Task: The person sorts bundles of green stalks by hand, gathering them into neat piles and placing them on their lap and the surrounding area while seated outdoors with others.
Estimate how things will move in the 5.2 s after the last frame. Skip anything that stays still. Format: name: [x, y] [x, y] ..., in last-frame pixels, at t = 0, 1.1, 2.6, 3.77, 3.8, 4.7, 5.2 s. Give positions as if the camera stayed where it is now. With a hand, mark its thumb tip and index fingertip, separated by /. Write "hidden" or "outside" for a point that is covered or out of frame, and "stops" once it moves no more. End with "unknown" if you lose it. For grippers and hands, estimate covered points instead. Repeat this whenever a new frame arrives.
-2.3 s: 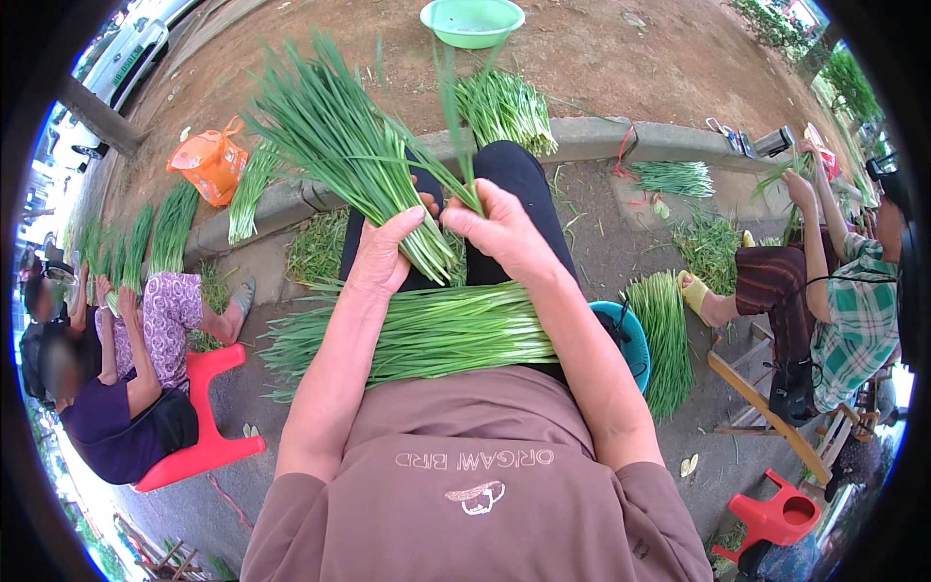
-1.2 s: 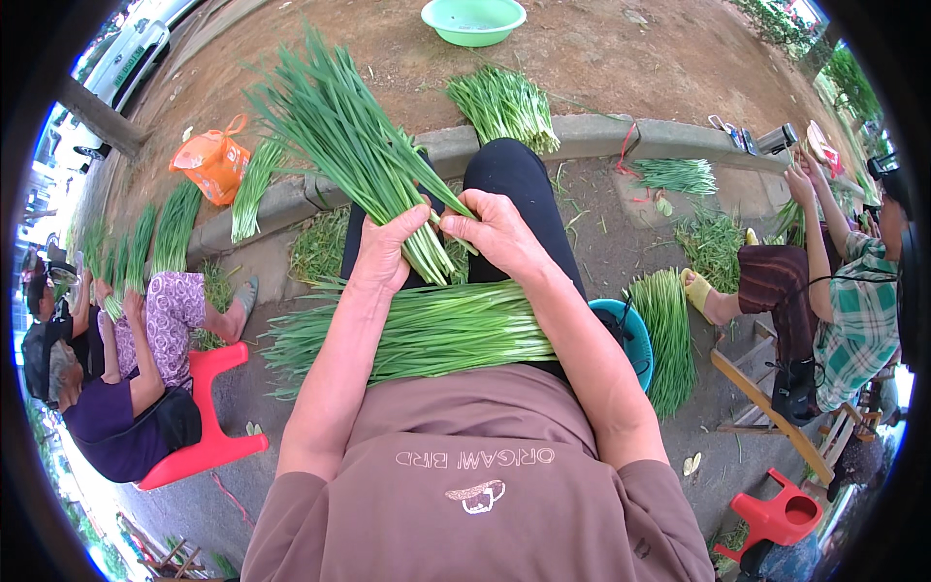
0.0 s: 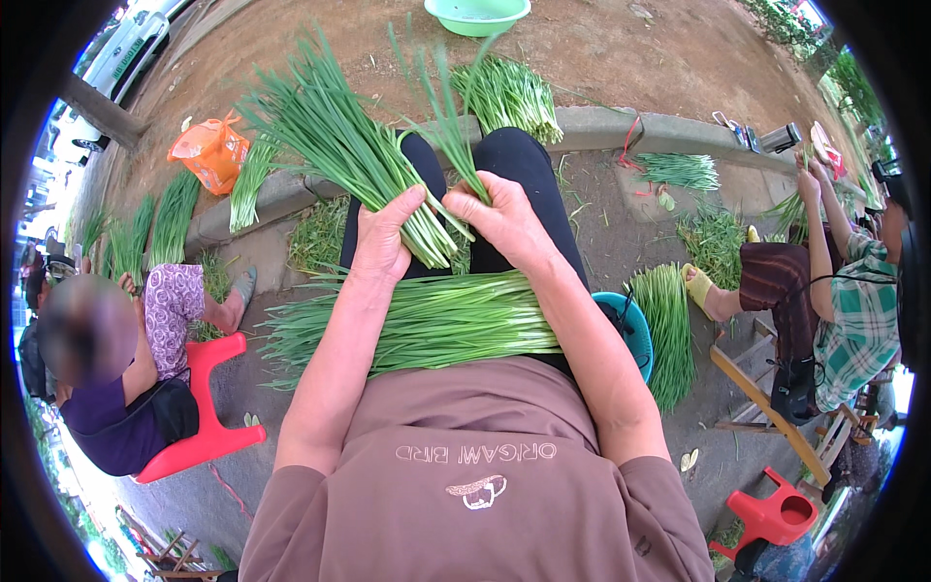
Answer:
bunch of green stalks: [457, 143] [432, 162] [426, 146] [443, 149] [447, 147] [441, 141] [458, 141]

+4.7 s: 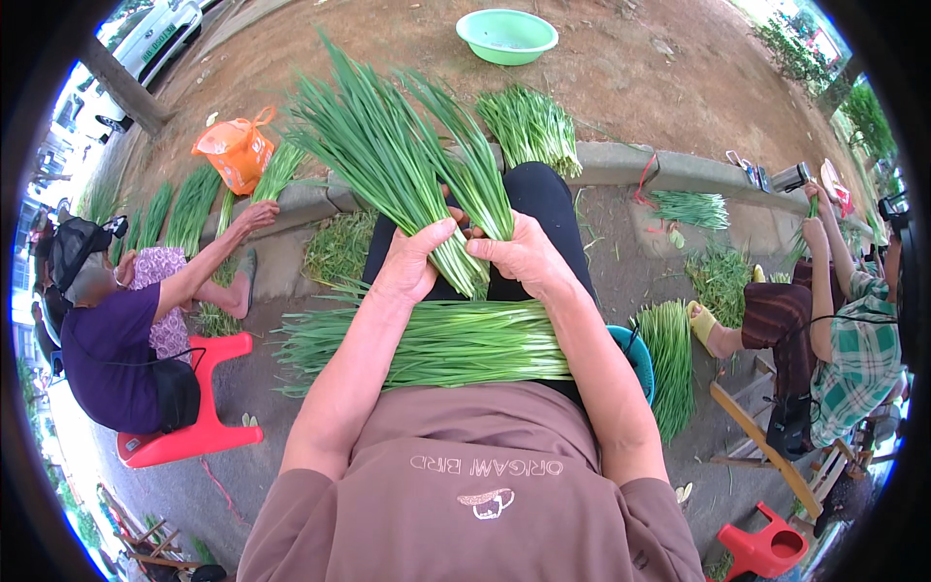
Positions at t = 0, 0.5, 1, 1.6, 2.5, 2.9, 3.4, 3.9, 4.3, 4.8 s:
bunch of green stalks: [390, 170] [389, 170] [386, 173] [380, 164] [384, 175] [403, 169] [393, 175] [389, 170] [390, 187] [381, 214]
bunch of green stalks: [473, 170] [489, 171] [525, 162] [490, 164] [572, 177] [486, 163] [541, 163] [471, 188] [583, 169] [600, 178]
left hand: [449, 221]/[446, 191] [454, 227]/[452, 199] [450, 223]/[444, 196] [451, 228]/[443, 196] [452, 227]/[442, 198] [463, 232]/[456, 202] [456, 226]/[447, 199] [455, 228]/[448, 202] [445, 217]/[440, 195] [392, 198]/[403, 183]
right hand: [470, 243]/[469, 224] [480, 239]/[475, 225] [527, 213]/[508, 203] [478, 234]/[488, 230] [547, 193]/[538, 189] [481, 224]/[478, 221] [526, 192]/[516, 195] [475, 239]/[475, 232] [565, 187]/[556, 188] [591, 180]/[576, 180]

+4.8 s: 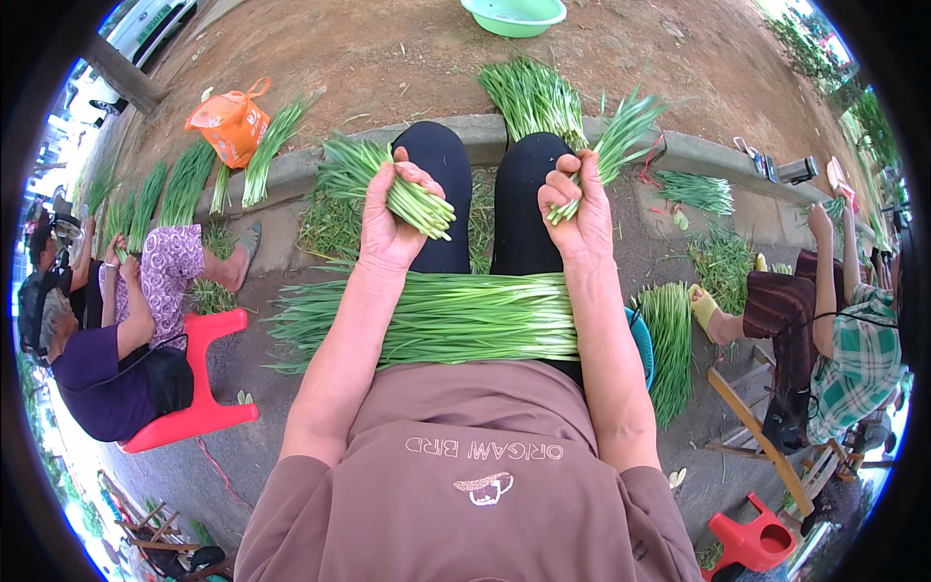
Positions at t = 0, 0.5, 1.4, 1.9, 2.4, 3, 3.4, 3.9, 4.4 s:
bunch of green stalks: [378, 182] [372, 146] [334, 153] [330, 167] [388, 200] [264, 120] [313, 173] [349, 209] [354, 220]
bunch of green stalks: [611, 151] [531, 111] [516, 112] [517, 127] [491, 93] [542, 130] [556, 135] [556, 141] [562, 146]
left hand: [390, 165]/[402, 150] [439, 157]/[428, 145] [390, 143]/[405, 129] [428, 227]/[415, 173] [454, 238]/[447, 202] [301, 132]/[299, 124] [338, 209]/[332, 207] [379, 254]/[374, 249] [386, 265]/[369, 261]
right hand: [601, 154]/[586, 153] [487, 189]/[493, 171] [455, 215]/[466, 182] [496, 236]/[495, 191] [479, 167]/[477, 166] [524, 200]/[521, 201] [533, 211]/[536, 212] [524, 213]/[539, 220] [514, 204]/[536, 220]

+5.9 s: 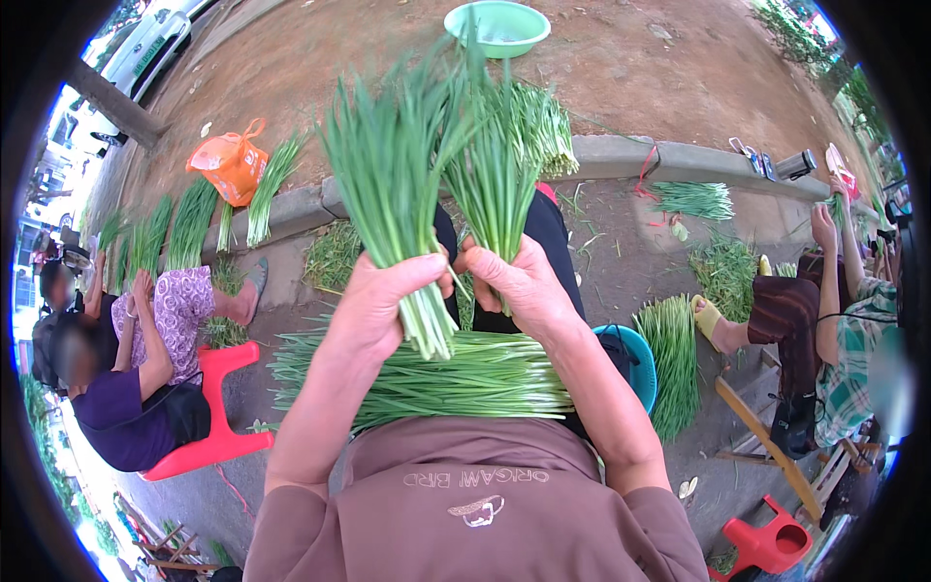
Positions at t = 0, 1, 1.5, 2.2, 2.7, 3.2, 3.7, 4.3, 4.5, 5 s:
bunch of green stalks: [396, 204] [381, 209] [377, 208] [382, 200] [379, 228] [376, 210] [383, 228] [379, 198] [384, 213] [382, 225]
bunch of green stalks: [492, 182] [487, 133] [457, 171] [475, 179] [557, 184] [465, 191] [548, 180] [466, 184] [476, 193] [541, 191]
left hand: [437, 263]/[432, 233] [432, 236]/[432, 217] [434, 248]/[433, 221] [450, 257]/[442, 228] [416, 246]/[413, 217] [438, 252]/[431, 227] [413, 240]/[420, 215] [449, 255]/[444, 231] [434, 250]/[436, 232] [418, 240]/[427, 225]
right hand: [473, 248]/[468, 249] [467, 225]/[468, 222] [451, 263]/[454, 231] [465, 258]/[465, 243] [527, 212]/[516, 201] [466, 257]/[466, 249] [541, 210]/[526, 193] [456, 263]/[458, 247] [483, 248]/[472, 240] [535, 209]/[519, 212]

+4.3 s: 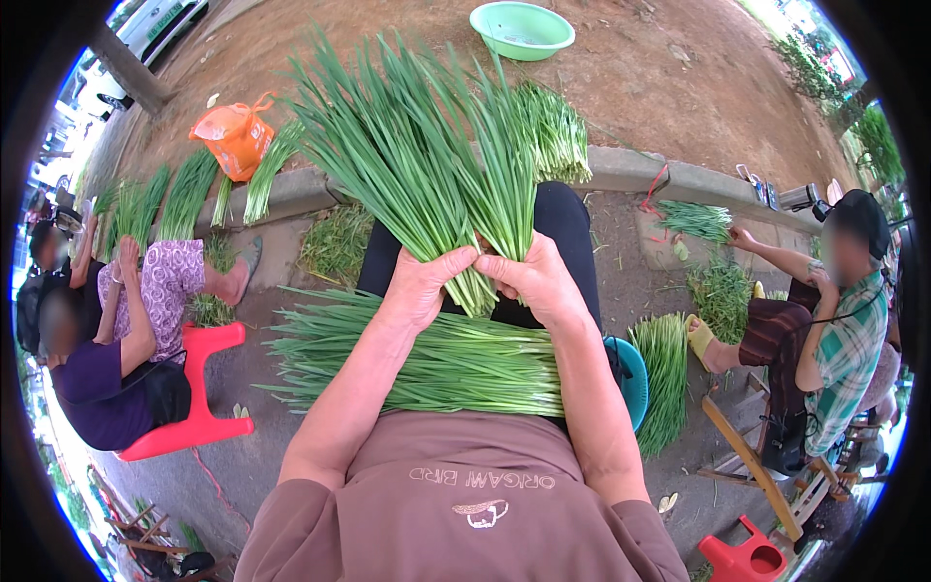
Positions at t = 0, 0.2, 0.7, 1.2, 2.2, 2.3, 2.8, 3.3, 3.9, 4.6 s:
bunch of green stalks: [403, 182] [406, 198] [402, 211] [404, 202] [405, 194] [404, 192] [401, 192] [403, 189] [412, 194] [410, 208]
bunch of green stalks: [498, 178] [508, 188] [574, 193] [494, 180] [506, 177] [507, 176] [494, 179] [506, 186] [556, 177] [508, 186]
left hand: [471, 249]/[467, 224] [456, 242]/[458, 224] [441, 230]/[449, 215] [467, 249]/[463, 218] [469, 248]/[462, 218] [469, 247]/[463, 217] [471, 243]/[461, 214] [471, 250]/[463, 219] [471, 253]/[463, 220] [463, 240]/[458, 215]
right hand: [480, 258]/[481, 242] [511, 245]/[498, 236] [566, 211]/[549, 212] [485, 256]/[484, 244] [482, 254]/[483, 232] [483, 252]/[483, 231] [478, 259]/[485, 221] [490, 255]/[490, 244] [588, 230]/[560, 209] [482, 243]/[487, 233]

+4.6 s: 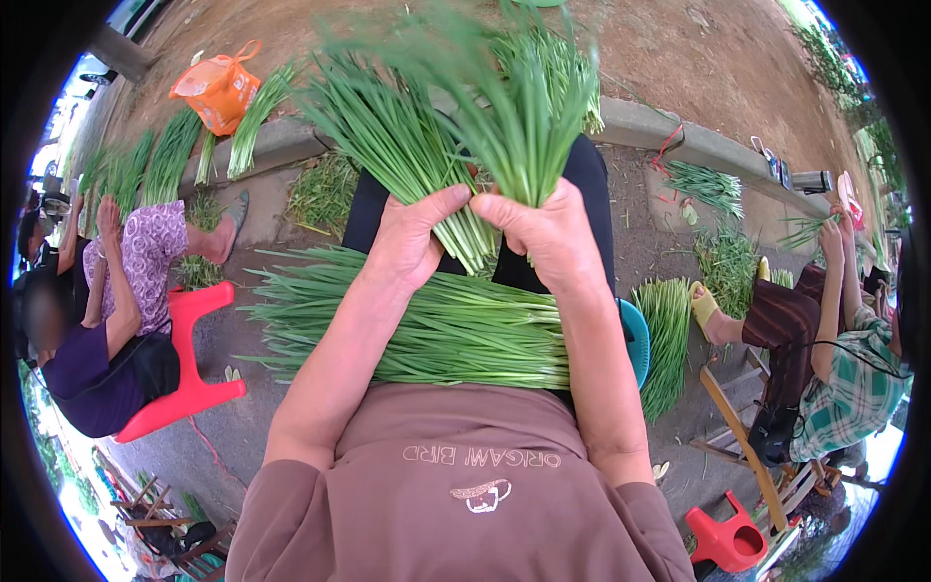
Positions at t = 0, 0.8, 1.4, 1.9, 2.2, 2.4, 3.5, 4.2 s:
bunch of green stalks: [402, 153] [379, 164] [388, 135] [389, 156] [388, 160] [385, 136] [360, 167] [338, 151]
bunch of green stalks: [521, 128] [599, 128] [513, 117] [628, 137] [627, 139] [543, 118] [636, 111] [501, 114]
left hand: [464, 190]/[458, 161] [425, 182]/[426, 149] [474, 196]/[468, 171] [430, 175]/[433, 143] [441, 175]/[442, 147] [469, 188]/[457, 154] [418, 177]/[415, 149] [401, 196]/[400, 154]
right hand: [487, 194]/[492, 182] [564, 156]/[561, 151] [478, 209]/[485, 192] [626, 151]/[611, 136] [633, 154]/[606, 146] [506, 193]/[509, 181] [585, 160]/[578, 145] [498, 215]/[488, 181]

